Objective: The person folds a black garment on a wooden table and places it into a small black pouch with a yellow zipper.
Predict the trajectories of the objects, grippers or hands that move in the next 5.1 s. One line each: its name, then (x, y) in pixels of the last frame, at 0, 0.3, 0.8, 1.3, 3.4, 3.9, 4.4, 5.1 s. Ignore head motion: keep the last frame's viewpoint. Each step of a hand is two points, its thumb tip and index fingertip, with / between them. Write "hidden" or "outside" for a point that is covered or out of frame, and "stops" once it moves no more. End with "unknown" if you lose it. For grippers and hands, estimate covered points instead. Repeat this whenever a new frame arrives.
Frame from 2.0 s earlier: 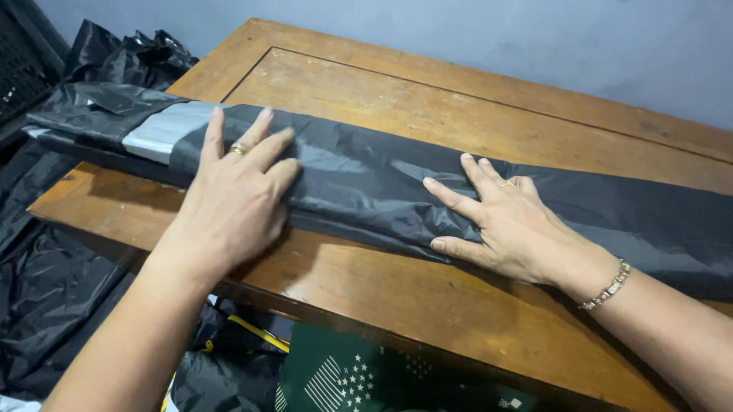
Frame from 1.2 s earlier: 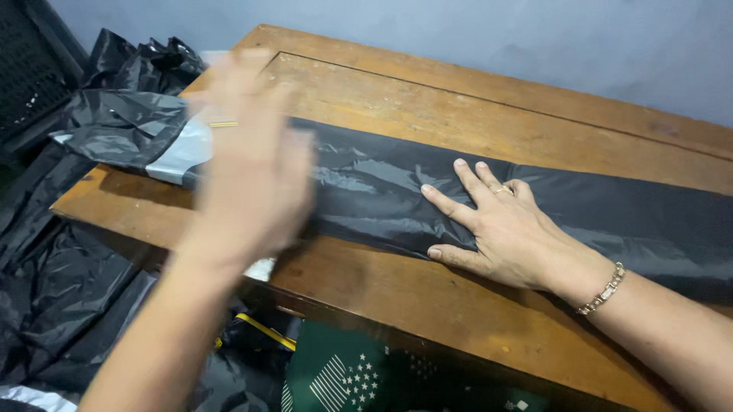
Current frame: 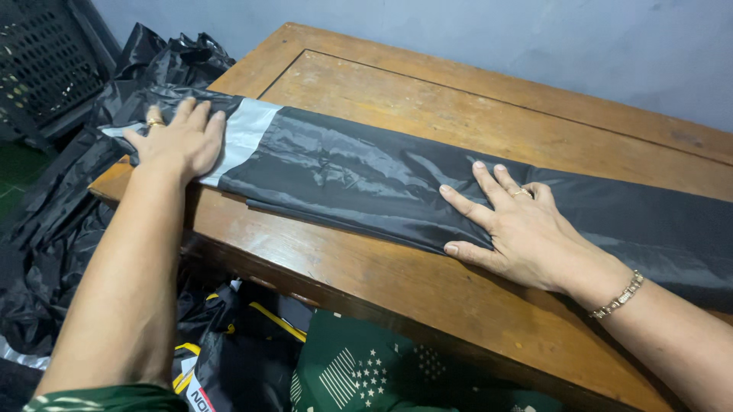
black garment with silver reflective stripes: (407, 192) (405, 190) (416, 190) (422, 190) (439, 281) (416, 278) (548, 267) (517, 269)
left hand: (221, 117)/(208, 106) (143, 116)/(98, 118) (367, 237)/(368, 222) (343, 248)/(368, 219) unknown
right hand: (452, 253)/(443, 198) (451, 255)/(442, 198) (450, 255)/(444, 197) (428, 275)/(445, 197) (326, 375)/(316, 320) (324, 381)/(311, 331) (343, 353)/(343, 326) (320, 410)/(311, 399)

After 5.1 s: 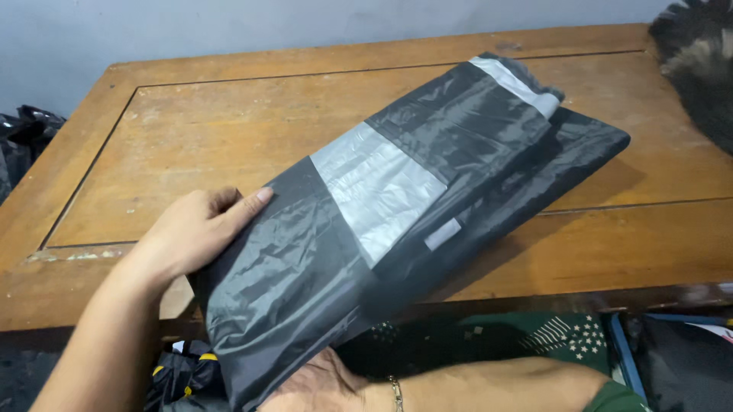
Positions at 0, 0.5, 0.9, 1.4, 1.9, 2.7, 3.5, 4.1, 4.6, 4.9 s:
black garment with silver reflective stripes: (389, 217) (397, 222) (399, 224) (397, 224) (404, 224) (408, 226) (423, 231) (425, 239) (433, 247) (429, 239)
left hand: (271, 200)/(248, 238) (316, 233)/(266, 234) (317, 229)/(267, 238) (338, 223)/(290, 177) (371, 259)/(326, 179) (391, 284)/(346, 187) (413, 297)/(384, 201) (414, 298)/(387, 198) (420, 276)/(432, 223) (424, 305)/(441, 231)
right hand: outside outside (277, 399)/(265, 362) outside/(258, 399) (281, 405)/(254, 331) (601, 132)/(639, 106) (450, 199)/(458, 145) (580, 150)/(616, 114) (625, 216)/(638, 206) (643, 225)/(647, 206)

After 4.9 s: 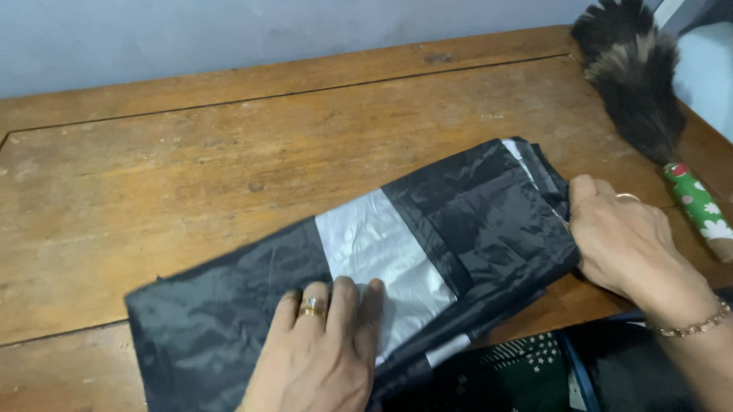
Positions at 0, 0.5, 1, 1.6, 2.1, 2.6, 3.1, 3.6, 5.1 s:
black garment with silver reflective stripes: (372, 280) (395, 226) (399, 222) (401, 220) (390, 220) (378, 216) (375, 217) (384, 224) (404, 225)
left hand: (367, 368)/(377, 284) (288, 361)/(280, 256) (272, 321)/(282, 249) (270, 239)/(280, 277) (277, 241)/(289, 278) (275, 249)/(287, 236) (237, 260)/(240, 276) (248, 254)/(254, 288) (344, 207)/(322, 157)
right hand: (586, 239)/(588, 219) (583, 228)/(624, 237) (592, 227)/(626, 230) (590, 224)/(623, 232) (550, 230)/(569, 155) (314, 247)/(340, 266) (305, 244)/(303, 248) (308, 263)/(314, 280) (330, 299)/(327, 319)

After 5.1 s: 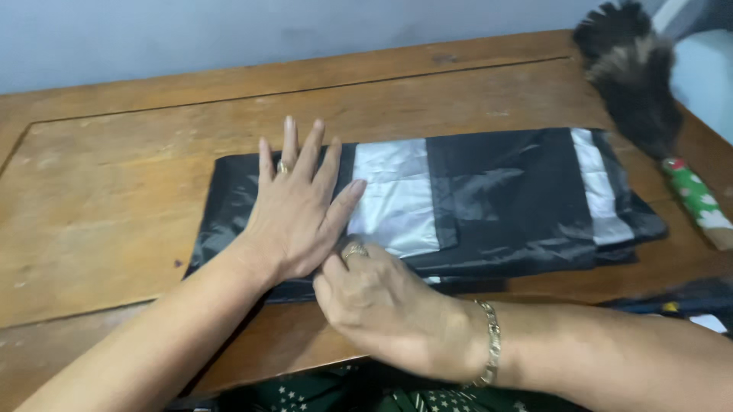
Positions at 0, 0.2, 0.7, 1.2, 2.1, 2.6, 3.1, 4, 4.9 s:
black garment with silver reflective stripes: (418, 212) (413, 211) (413, 223) (420, 229) stops
left hand: (361, 194)/(339, 148) (372, 214)/(359, 156) (399, 245)/(386, 177) (408, 243)/(393, 176) (411, 246)/(393, 179) (412, 246)/(394, 178) (414, 246)/(395, 178) (414, 248)/(408, 186) (411, 246)/(408, 190)
right hand: (348, 281)/(344, 301) (342, 316)/(344, 278) (386, 250)/(411, 175) (511, 218)/(539, 165) (515, 196)/(560, 118) (419, 253)/(436, 177) stops

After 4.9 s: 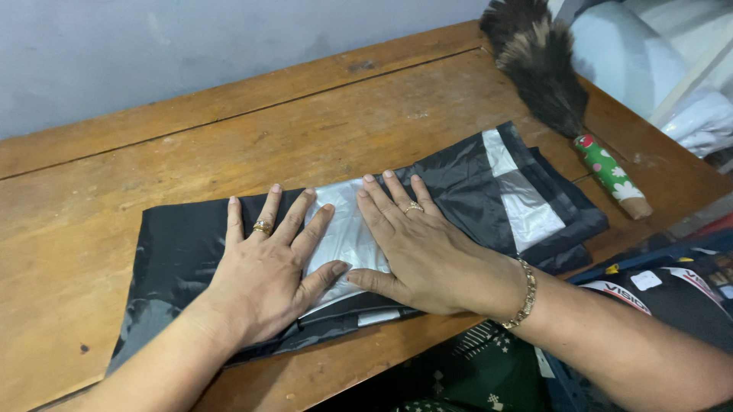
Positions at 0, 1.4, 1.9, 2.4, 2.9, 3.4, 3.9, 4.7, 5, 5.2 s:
black garment with silver reflective stripes: (349, 252) (360, 254) (358, 255) (358, 256) (358, 255) (359, 256) (358, 253) (375, 248) stops
left hand: (343, 275)/(332, 214) (437, 247)/(427, 185) (437, 247)/(428, 188) (439, 248)/(428, 190) (439, 250)/(427, 189) (442, 250)/(429, 188) (433, 231)/(420, 169) (202, 195)/(176, 161) (240, 239)/(202, 199) (250, 248)/(206, 194)
right hand: (351, 285)/(359, 199) (456, 244)/(472, 175) (457, 245)/(472, 177) (457, 243)/(479, 173) (484, 210)/(494, 155) (484, 215)/(496, 157) (420, 269)/(435, 192) (421, 274)/(439, 196) stops

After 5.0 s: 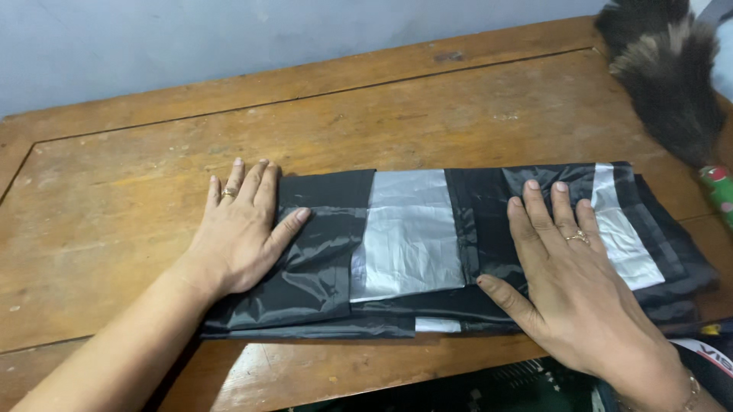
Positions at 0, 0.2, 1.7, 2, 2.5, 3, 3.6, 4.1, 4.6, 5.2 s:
black garment with silver reflective stripes: (435, 250) (438, 248) (438, 248) (435, 250) (427, 246) (422, 249) (361, 265) (261, 329) (231, 362) (268, 355)
left hand: (306, 216)/(276, 171) (313, 226)/(281, 167) (381, 330)/(383, 208) (379, 330)/(386, 214) (380, 330)/(389, 215) (379, 324)/(388, 211) (432, 403)/(458, 329) outside outside outside
right hand: (485, 288)/(518, 209) (485, 288)/(518, 207) (387, 375)/(393, 273) (382, 390)/(392, 274) (413, 328)/(420, 240) (651, 258)/(725, 211) (598, 390)/(609, 323) (534, 411)/(537, 355) outside outside/(384, 402)

